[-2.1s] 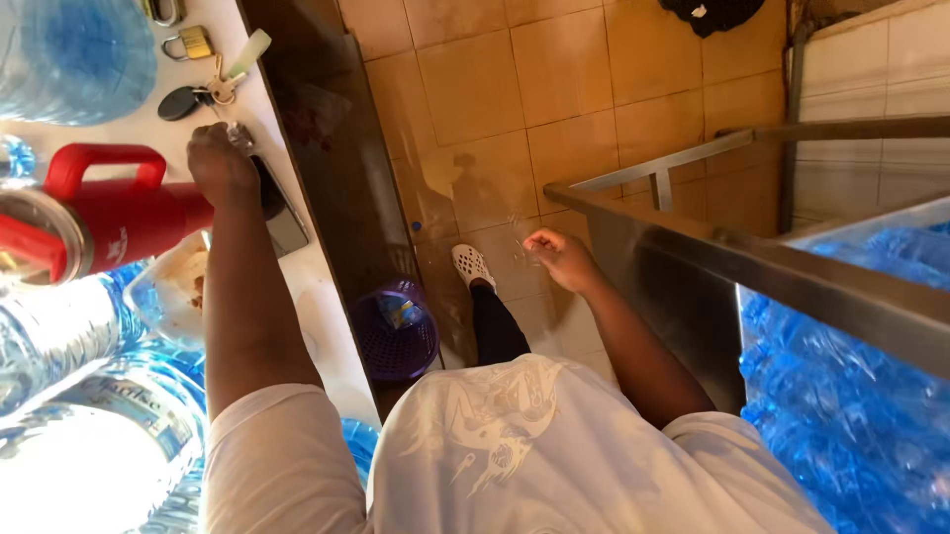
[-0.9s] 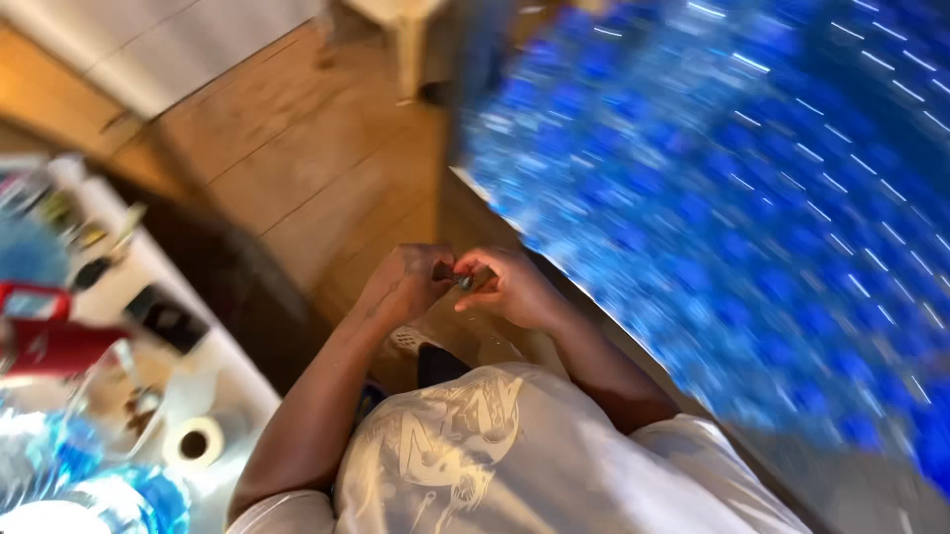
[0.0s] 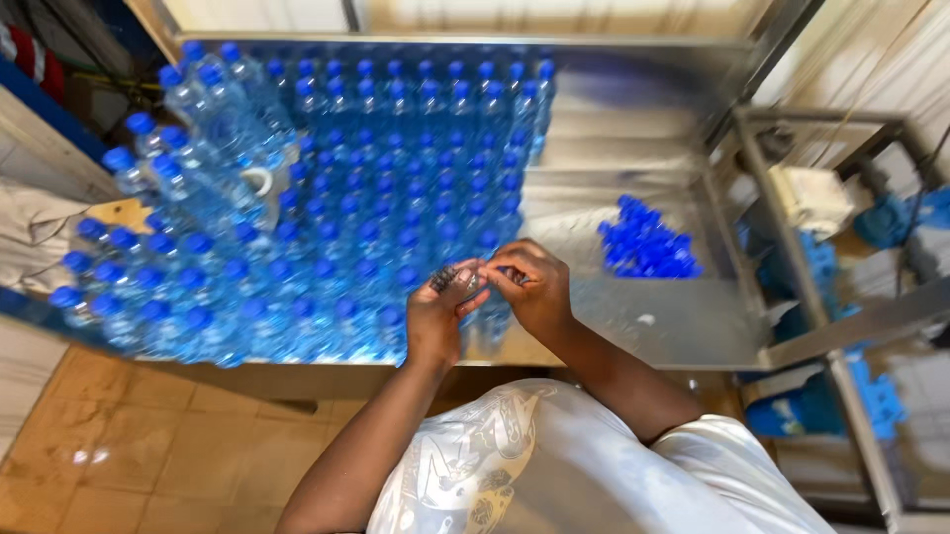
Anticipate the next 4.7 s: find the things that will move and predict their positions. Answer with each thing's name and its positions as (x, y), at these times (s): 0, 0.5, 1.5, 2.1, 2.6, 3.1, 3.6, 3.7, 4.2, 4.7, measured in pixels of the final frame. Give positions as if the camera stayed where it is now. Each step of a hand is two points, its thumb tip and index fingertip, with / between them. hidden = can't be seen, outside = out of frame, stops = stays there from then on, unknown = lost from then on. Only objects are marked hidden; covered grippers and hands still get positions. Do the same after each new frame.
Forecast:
bundle of clear plastic cap seals: (453, 279) (531, 205) (514, 197) (494, 187) (504, 190) (502, 200) (501, 200) (493, 199) (513, 193) (513, 195)
clear plastic cap seal: hidden (550, 201) (532, 194) (558, 57) (540, 57) (541, 61) hidden hidden hidden hidden
left hand: (470, 279)/(475, 270) (537, 208)/(536, 202) (527, 195)/(530, 197) (511, 179)/(507, 181) (514, 176)/(515, 180) (513, 188)/(515, 192) (511, 190)/(510, 195) (508, 189)/(506, 193) (533, 183)/(528, 187) (529, 191)/(525, 191)
right hand: (484, 273)/(487, 270) (562, 204)/(562, 194) (550, 198)/(540, 197) (547, 56)/(547, 45) (534, 48)/(529, 47) (540, 63)/(535, 51) (538, 60)/(527, 47) (544, 76)/(530, 42) (526, 198)/(525, 182) (537, 193)/(531, 190)

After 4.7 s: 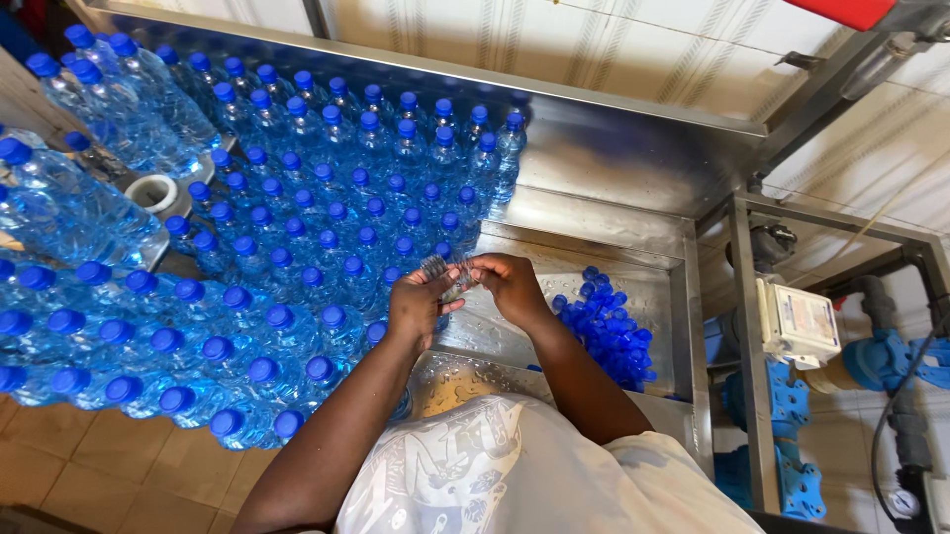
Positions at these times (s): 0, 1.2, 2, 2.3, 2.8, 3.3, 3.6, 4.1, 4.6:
bundle of clear plastic cap seals: (442, 276) (423, 278) (423, 268) (417, 270) stops
clear plastic cap seal: (465, 274) (487, 136) hidden hidden hidden hidden hidden hidden hidden
clear plastic cap seal: hidden hidden hidden hidden (448, 266) (445, 253) (443, 265) (490, 114) hidden
left hand: (460, 276)/(460, 272) (440, 262)/(436, 264) (429, 262)/(433, 253) (426, 257)/(425, 254) (440, 261)/(436, 259) (441, 264)/(438, 262) (435, 268)/(436, 266) (425, 259)/(426, 252) (425, 264)/(428, 260)
right hand: (472, 278)/(465, 274) (477, 135)/(472, 132) (485, 177)/(470, 127) (439, 279)/(442, 259) (445, 258)/(443, 259) (443, 269)/(445, 244) (437, 275)/(441, 266) (471, 108)/(470, 98) (452, 106)/(455, 99)

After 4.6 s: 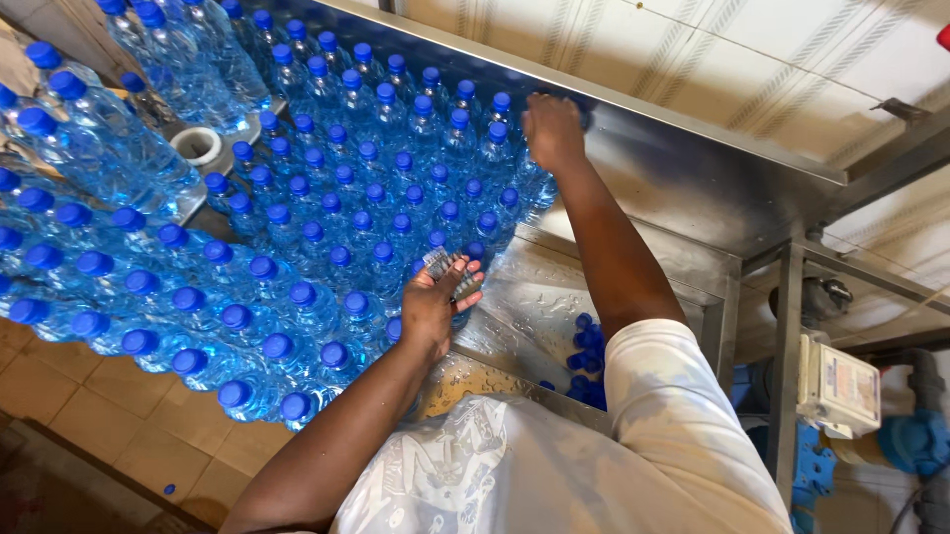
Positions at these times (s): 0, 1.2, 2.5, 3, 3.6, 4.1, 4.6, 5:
bundle of clear plastic cap seals: (451, 274) (463, 275) (268, 356) (242, 353) (375, 323) (348, 296) (236, 256) (233, 250)
left hand: (462, 268)/(465, 264) (478, 275)/(479, 270) (275, 359)/(283, 352) (246, 358)/(256, 349) (384, 327)/(380, 320) (364, 296)/(365, 291) (247, 268)/(255, 262) (235, 256)/(251, 249)
right hand: (517, 108)/(521, 100) (477, 292)/(490, 261) (495, 373)/(534, 368) (424, 425)/(468, 390) (480, 385)/(520, 363) (341, 318)/(371, 294) (218, 269)/(220, 259) (268, 270)/(246, 242)

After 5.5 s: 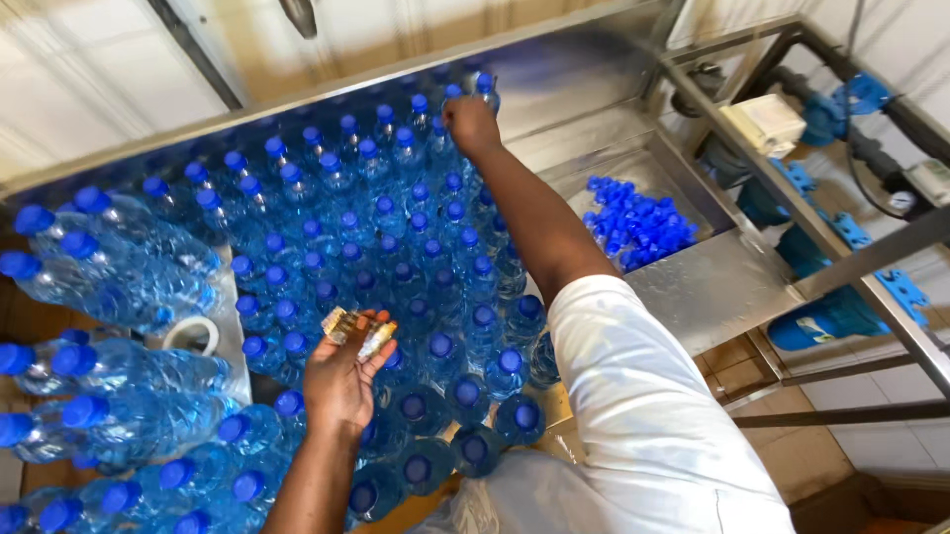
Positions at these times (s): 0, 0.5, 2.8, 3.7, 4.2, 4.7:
bundle of clear plastic cap seals: (358, 331) (341, 334) (325, 341) (318, 341) (318, 330) (319, 325)
clear plastic cap seal: hidden hidden hidden (335, 302) (395, 129) hidden
left hand: (365, 329)/(369, 323) (346, 331)/(350, 325) (329, 336)/(333, 327) (336, 329)/(331, 327) (331, 331)/(331, 322) (324, 330)/(324, 322)
right hand: (440, 116)/(431, 122) (428, 152)/(406, 91) unknown

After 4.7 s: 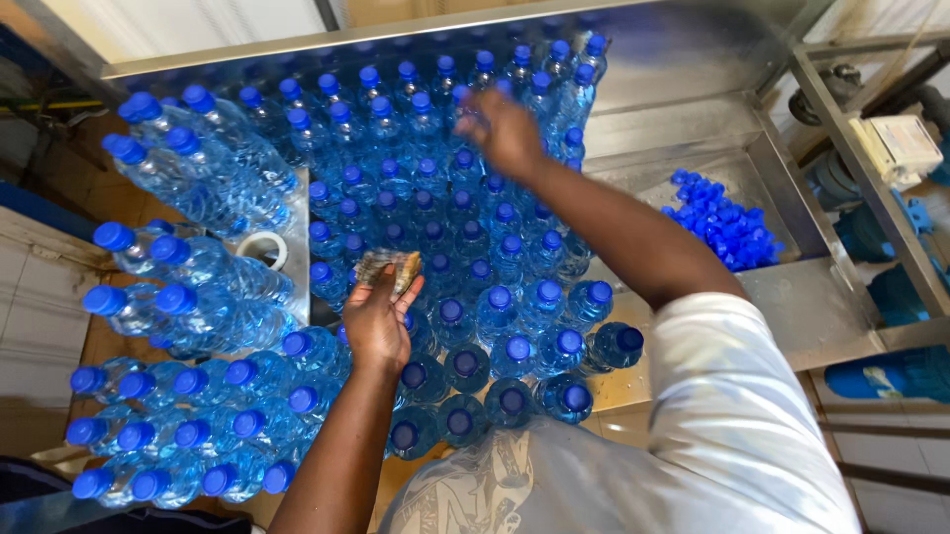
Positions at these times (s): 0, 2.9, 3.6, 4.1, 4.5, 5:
bundle of clear plastic cap seals: (387, 271) (394, 279) (409, 280) (388, 273) stops
clear plastic cap seal: hidden hidden (437, 279) (420, 265) (453, 91) hidden
left hand: (392, 277)/(392, 269) (406, 277)/(405, 273) (429, 271)/(426, 266) (411, 268)/(411, 262) (407, 267)/(412, 261) (402, 264)/(406, 259)

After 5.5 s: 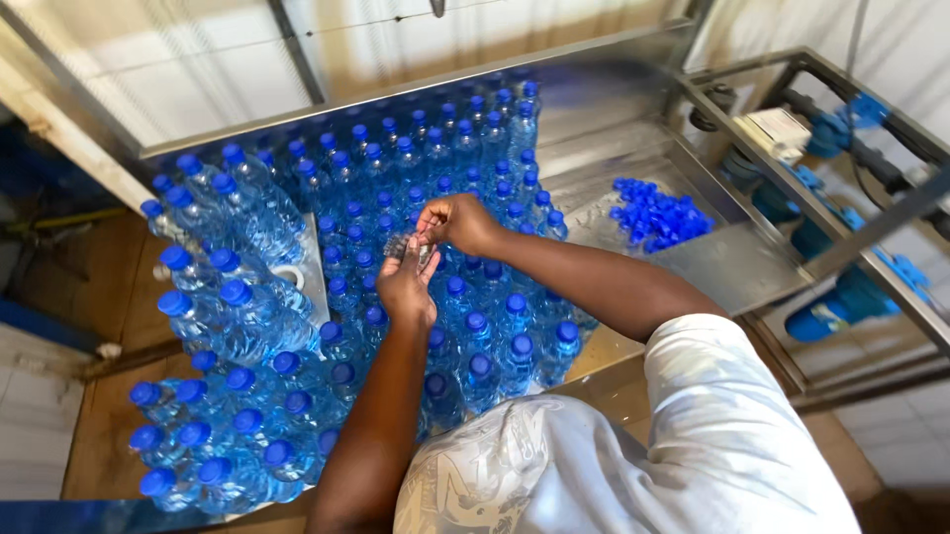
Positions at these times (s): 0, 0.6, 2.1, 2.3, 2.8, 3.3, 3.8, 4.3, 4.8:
bundle of clear plastic cap seals: (408, 251) (394, 280) (410, 303) (404, 302) (384, 296) (381, 294) (367, 294) (377, 310) (380, 316)
clear plastic cap seal: hidden hidden hidden hidden hidden (397, 280) (382, 289) (413, 129) hidden
left hand: (413, 242)/(412, 236) (408, 272)/(407, 272) (425, 299)/(433, 294) (418, 301)/(424, 296) (397, 290)/(396, 289) (395, 293)/(396, 290) (371, 300)/(371, 289) (384, 309)/(389, 304) (377, 316)/(387, 309)
right hand: (406, 249)/(404, 237) (413, 262)/(409, 257) (379, 120)/(391, 92) (375, 126)/(390, 90) (400, 306)/(392, 284) (399, 289)/(396, 280) (392, 294)/(375, 296) (391, 126)/(383, 118) (388, 128)/(387, 128)

